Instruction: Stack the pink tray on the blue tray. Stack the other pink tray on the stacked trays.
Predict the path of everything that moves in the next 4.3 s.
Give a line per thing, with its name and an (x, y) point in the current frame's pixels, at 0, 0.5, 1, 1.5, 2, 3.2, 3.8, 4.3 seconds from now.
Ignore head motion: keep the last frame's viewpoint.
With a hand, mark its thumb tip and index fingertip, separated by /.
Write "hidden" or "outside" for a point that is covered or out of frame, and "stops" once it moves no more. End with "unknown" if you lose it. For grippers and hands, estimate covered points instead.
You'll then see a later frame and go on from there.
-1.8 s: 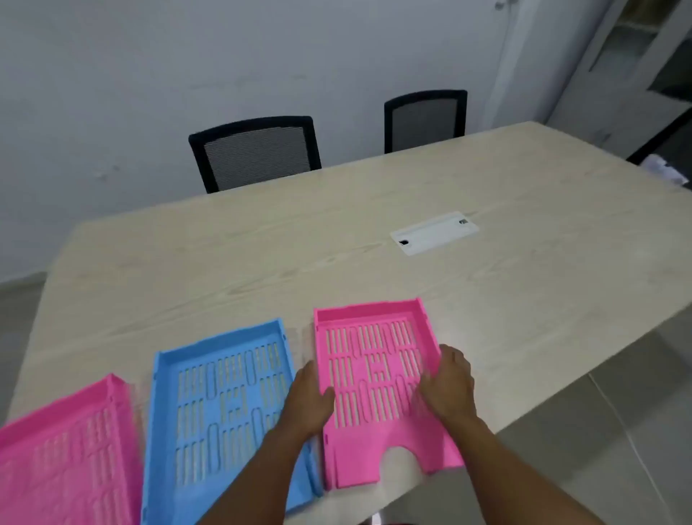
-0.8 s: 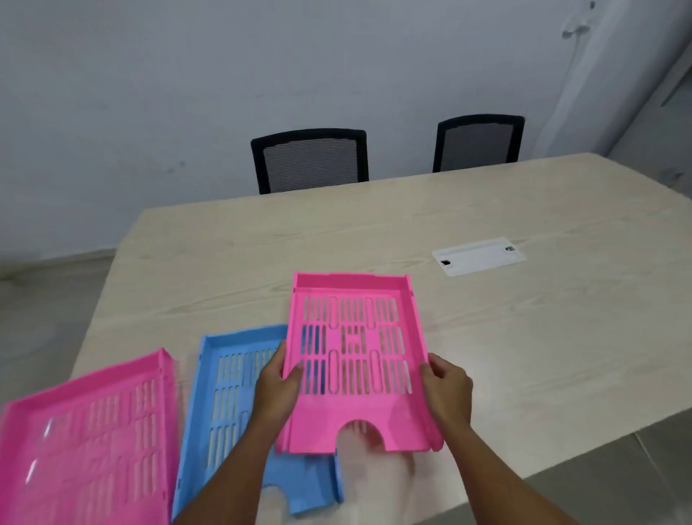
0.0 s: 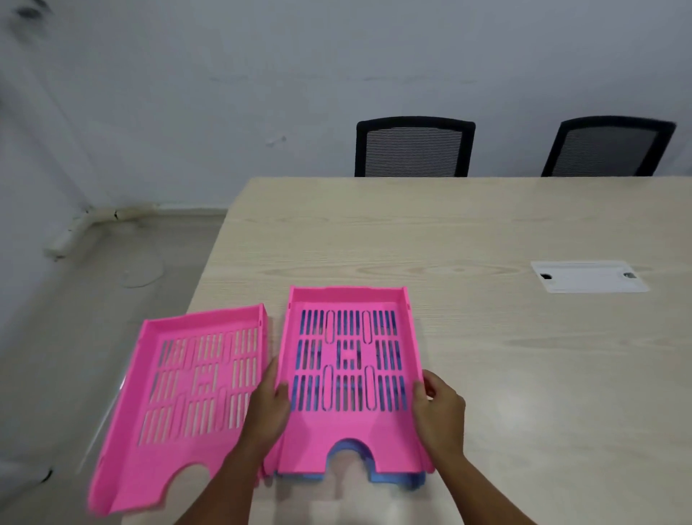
pink plastic tray: (348, 362) (363, 360) stops
pink plastic tray: (202, 386) (202, 386) (202, 386) (202, 386) (202, 386) (202, 386) (199, 389) (187, 363)
left hand: (285, 383)/(280, 352) (303, 380)/(296, 351) (300, 380)/(293, 352) (301, 384)/(293, 355) (303, 380)/(299, 353) (124, 442)/(112, 413) (107, 465)/(101, 456) (94, 449)/(87, 444)
right hand: (421, 383)/(407, 384) (438, 377)/(424, 379) (435, 373)/(422, 376) (439, 376)/(427, 376) (438, 373)/(425, 370) (244, 386)/(250, 358) (242, 407)/(258, 379) (247, 363)/(252, 338)

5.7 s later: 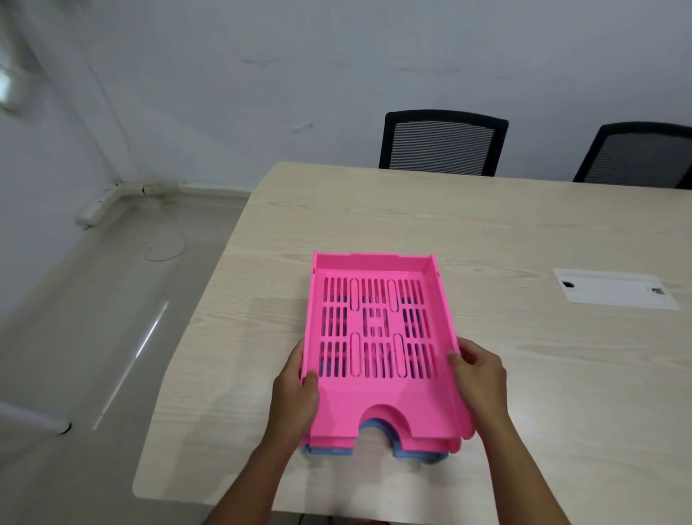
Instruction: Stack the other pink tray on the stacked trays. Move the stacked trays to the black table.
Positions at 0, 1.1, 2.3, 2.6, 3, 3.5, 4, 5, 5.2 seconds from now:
pink plastic tray: (376, 349) (376, 349) (376, 349) (377, 346) (375, 349) (327, 365) (174, 434) outside outside
blue plastic tray: (374, 367) (374, 367) (374, 367) (376, 365) (374, 367) (330, 381) (190, 446) outside outside
pink plastic tray: (376, 329) (377, 329) (378, 329) (377, 328) (375, 331) (324, 349) (162, 424) outside outside
left hand: (311, 371)/(316, 337) (310, 372)/(312, 338) (320, 337)/(306, 322) (329, 338)/(330, 336) (326, 356)/(328, 351) (279, 407)/(278, 393) outside/(109, 511) outside outside
right hand: (454, 356)/(443, 338) (454, 349)/(447, 341) (444, 334)/(442, 340) (443, 340)/(419, 351) (441, 342)/(418, 351) (395, 346)/(378, 352) (227, 386)/(221, 399) outside outside

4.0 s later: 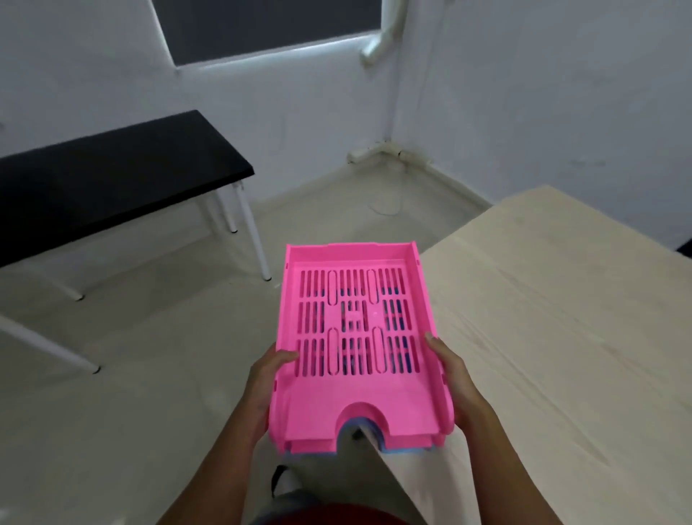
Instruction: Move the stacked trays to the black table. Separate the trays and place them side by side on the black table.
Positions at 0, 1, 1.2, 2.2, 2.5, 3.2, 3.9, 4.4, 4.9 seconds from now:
pink plastic tray: (355, 337) (147, 234) (125, 199) (79, 164) (82, 156) (75, 147) (81, 151) stops
blue plastic tray: (355, 353) (157, 249) (136, 214) (91, 179) (94, 171) (88, 163) (92, 168) stops
pink plastic tray: (355, 324) (151, 233) (129, 199) (82, 164) (83, 155) (74, 144) (74, 128) (131, 117) (169, 126)
left hand: (302, 358)/(306, 347) (93, 253)/(114, 261) (74, 210)/(93, 222) (30, 165)/(41, 173) (34, 152)/(45, 161) (29, 142)/(35, 146) (27, 131)/(24, 117) (89, 119)/(84, 106) (134, 119)/(126, 117)
right hand: (422, 337)/(405, 341) (185, 204)/(182, 216) (160, 167)/(160, 181) (102, 135)/(102, 144) (105, 128)/(105, 136) (93, 115)/(95, 124) (95, 103)/(87, 94) (155, 96)/(146, 85) (192, 105)/(185, 97)

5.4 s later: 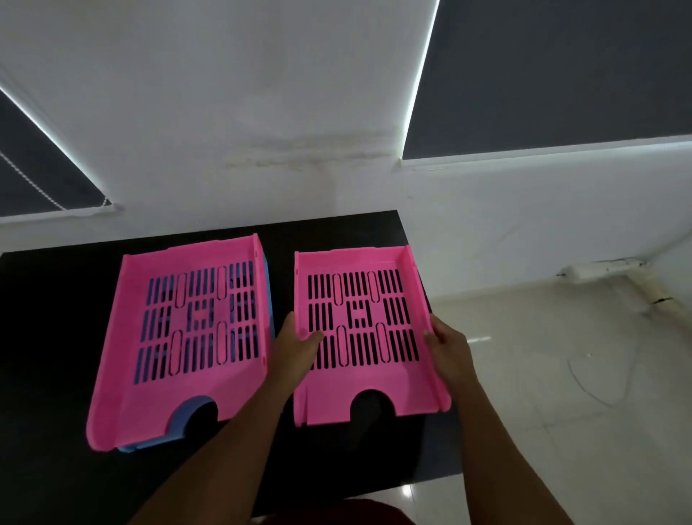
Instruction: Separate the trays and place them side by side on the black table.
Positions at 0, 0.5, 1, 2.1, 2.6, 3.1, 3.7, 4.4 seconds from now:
pink plastic tray: (199, 323) (199, 323) (199, 323) (186, 322) (90, 331) (0, 383) outside outside
left hand: (321, 332)/(300, 317) (323, 331)/(307, 314) (264, 306)/(261, 281) (105, 365)/(116, 343) outside outside outside outside
right hand: (426, 330)/(413, 318) (428, 333)/(412, 328) (363, 294)/(367, 275) (247, 336)/(247, 320) (160, 339)/(151, 336) (71, 376)/(60, 372) (63, 410)/(50, 394) (64, 409)/(51, 402)

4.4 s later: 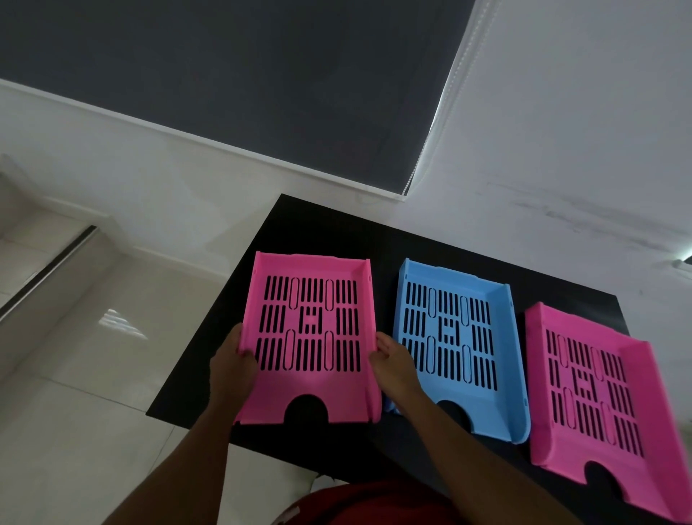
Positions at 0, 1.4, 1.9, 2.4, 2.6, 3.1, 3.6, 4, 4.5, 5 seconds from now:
pink plastic tray: (310, 327) (343, 323) (357, 316) (371, 304) (371, 309) (369, 310) (371, 309) (375, 308) (381, 286) (381, 279)
blue plastic tray: (449, 337) (449, 337) (452, 337) (458, 354) (457, 350) (460, 344) (461, 344) (461, 342) (464, 321) (464, 314)
pink plastic tray: (586, 390) (586, 390) (586, 390) (586, 390) (586, 390) (588, 387) (579, 381) (578, 378) (575, 352) (573, 345)
left hand: (248, 348)/(256, 339) (422, 360)/(389, 323) (412, 361)/(398, 325) (405, 362)/(400, 323) (408, 360)/(401, 326) (413, 364)/(405, 323) (415, 363)/(407, 323) (423, 360)/(412, 325) (427, 334)/(417, 301) (426, 324)/(415, 294)
right hand: (374, 355)/(360, 343) (533, 393)/(554, 390) (533, 399)/(556, 396) (530, 390)/(550, 386) (526, 392)/(531, 391) (532, 398)/(530, 400) (529, 397)/(525, 397) (531, 395)/(527, 393) (530, 367)/(527, 366) (530, 357)/(526, 357)

